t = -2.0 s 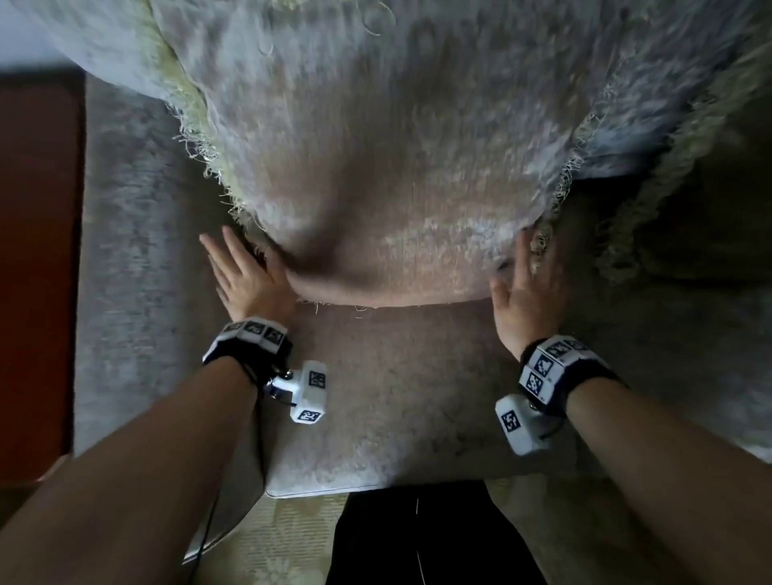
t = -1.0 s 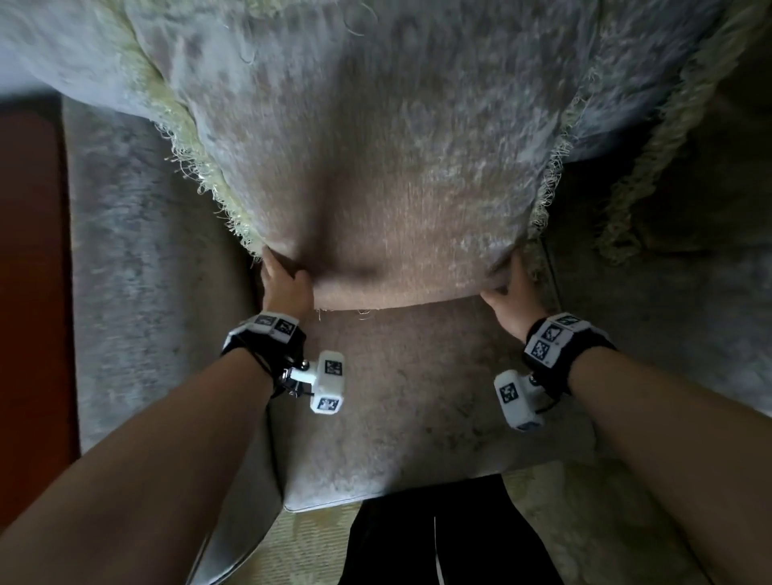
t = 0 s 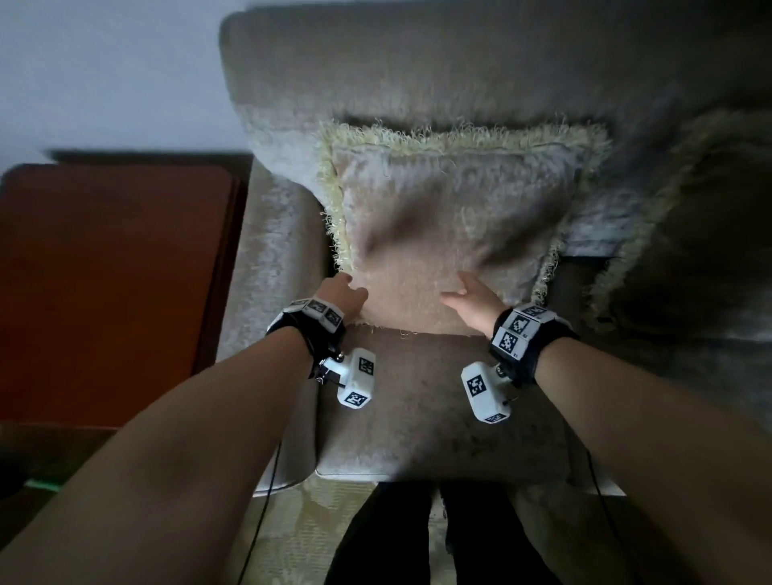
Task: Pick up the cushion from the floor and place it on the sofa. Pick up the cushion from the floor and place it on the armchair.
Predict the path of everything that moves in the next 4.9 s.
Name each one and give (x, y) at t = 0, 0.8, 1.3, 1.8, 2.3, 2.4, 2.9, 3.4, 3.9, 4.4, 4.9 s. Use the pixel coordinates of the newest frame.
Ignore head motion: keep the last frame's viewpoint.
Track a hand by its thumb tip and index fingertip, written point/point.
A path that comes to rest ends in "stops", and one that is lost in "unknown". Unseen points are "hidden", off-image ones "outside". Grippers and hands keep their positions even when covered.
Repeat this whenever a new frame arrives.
left hand: (362, 289)/(350, 281) (7, 411)/outside outside unknown
right hand: (438, 290)/(457, 269) (118, 343)/(150, 280) outside unknown

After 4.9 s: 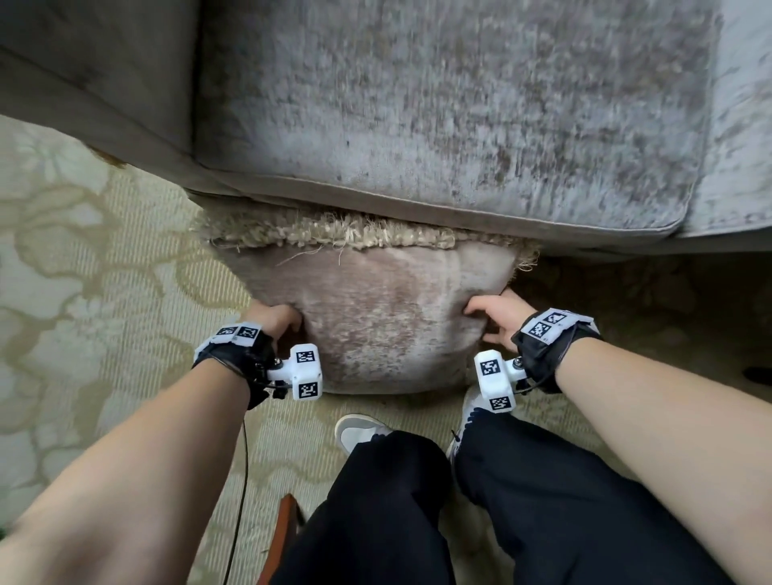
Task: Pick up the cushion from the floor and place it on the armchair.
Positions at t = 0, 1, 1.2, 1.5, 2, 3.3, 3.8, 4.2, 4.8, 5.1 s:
fringed beige velvet cushion: (380, 308) (427, 94) outside hidden hidden outside outside outside outside outside

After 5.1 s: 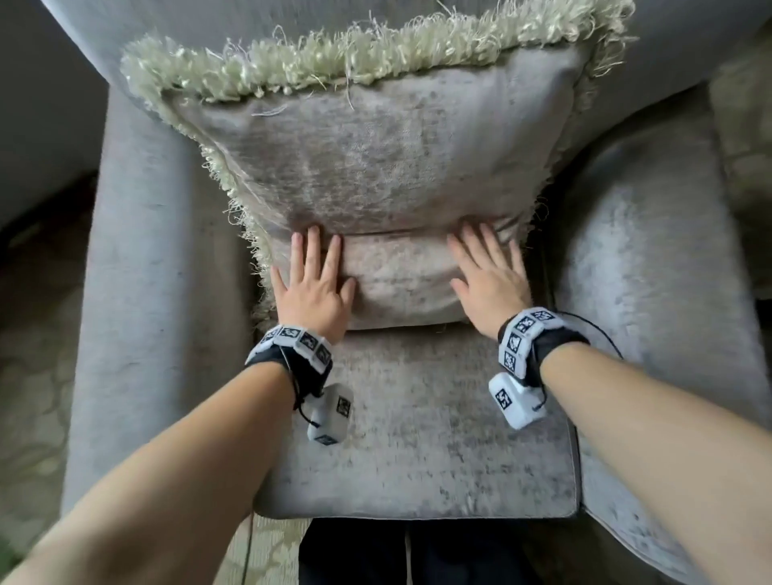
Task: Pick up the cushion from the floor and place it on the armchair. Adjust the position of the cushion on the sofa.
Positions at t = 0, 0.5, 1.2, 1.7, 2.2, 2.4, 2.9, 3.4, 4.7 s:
fringed beige velvet cushion: (386, 187) (385, 184) (389, 182) (382, 171) (382, 171) (382, 171) (382, 171) hidden hidden
left hand: (352, 280)/(335, 235) (324, 309)/(284, 294) (312, 292)/(288, 255) (340, 328)/(329, 343) (437, 215)/(419, 243) (587, 134)/(549, 186) unknown
right hand: (453, 280)/(451, 234) (470, 326)/(486, 287) (478, 300)/(496, 261) (484, 311)/(500, 283) (612, 248)/(643, 214) outside unknown

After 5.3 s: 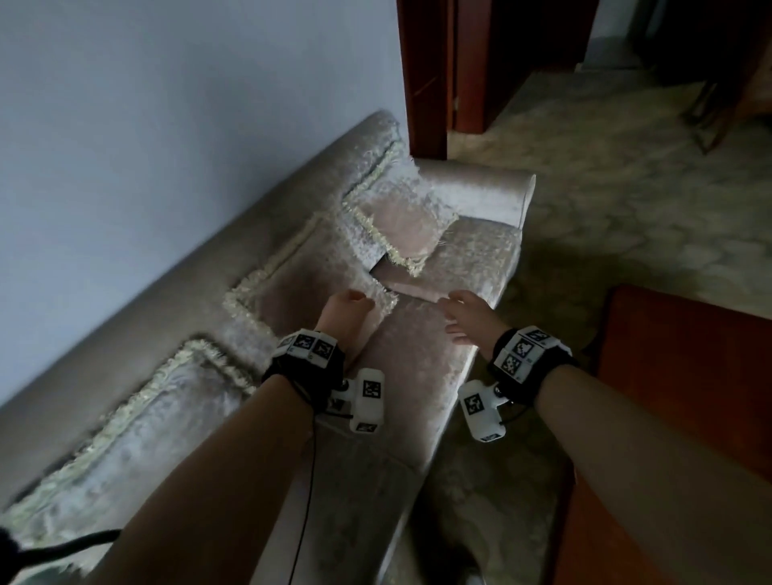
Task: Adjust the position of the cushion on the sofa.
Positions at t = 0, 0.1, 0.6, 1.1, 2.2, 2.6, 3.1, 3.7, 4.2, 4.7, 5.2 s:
fringed beige velvet cushion: (401, 211) (401, 211) (401, 211) (401, 211) (395, 202) (397, 209) (395, 211) (388, 188) (390, 192) (390, 199) (388, 203)
left hand: (372, 305)/(373, 309) (382, 285)/(385, 291) (391, 202)/(392, 206) (394, 167)/(391, 171) (398, 188)/(378, 184) (395, 196)/(377, 194) (391, 197)/(375, 197) (388, 188)/(378, 199) (384, 204)/(387, 202) (381, 205)/(378, 209) (383, 208)/(367, 205)
right hand: (434, 299)/(441, 297) (446, 280)/(452, 278) (447, 198)/(449, 205) (445, 159)/(446, 160) (433, 196)/(433, 199) (429, 204)/(433, 211) (433, 204)/(433, 207) (419, 161)/(421, 163) (420, 169)/(423, 172) (423, 175)/(423, 173) (416, 180)/(411, 169)

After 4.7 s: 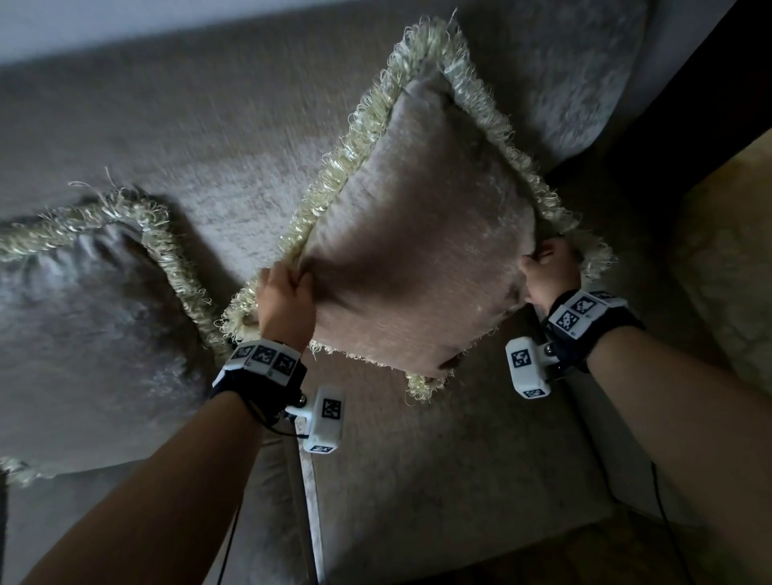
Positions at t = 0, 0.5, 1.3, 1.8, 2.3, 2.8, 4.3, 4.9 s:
fringed beige velvet cushion: (420, 235) (416, 238) (400, 270) stops
fringed beige velvet cushion: (90, 344) (90, 344) (90, 344) (90, 344) (118, 334) (132, 330) (75, 284) (88, 295)
left hand: (308, 278)/(298, 282) (325, 281)/(299, 245) (243, 314)/(244, 300) outside outside outside outside outside
right hand: (525, 257)/(533, 250) (492, 258)/(517, 216) (417, 294)/(431, 269) (171, 347)/(194, 322) (157, 396)/(175, 377) (180, 402)/(199, 403) (133, 305)/(139, 294) (169, 311)/(162, 314)

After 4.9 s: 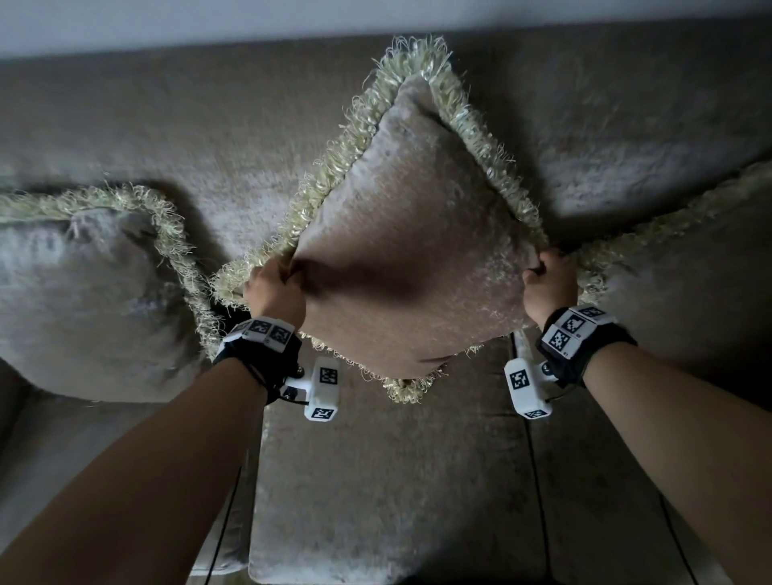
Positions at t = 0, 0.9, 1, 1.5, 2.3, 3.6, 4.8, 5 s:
fringed beige velvet cushion: (90, 296) (90, 296) (90, 296) (90, 296) (90, 296) (94, 292) (19, 252) (16, 247)
fringed beige velvet cushion: (410, 241) (396, 252) stops
left hand: (297, 273)/(288, 265) (285, 312)/(270, 288) (261, 323)/(242, 297) outside outside (11, 254)/(4, 230) outside outside
right hand: (532, 271)/(529, 273) (489, 281)/(507, 248) (468, 280)/(484, 244) (238, 355)/(264, 308) (88, 381)/(125, 342) (143, 343)/(170, 349) (111, 247)/(109, 254) (106, 242)/(104, 250)

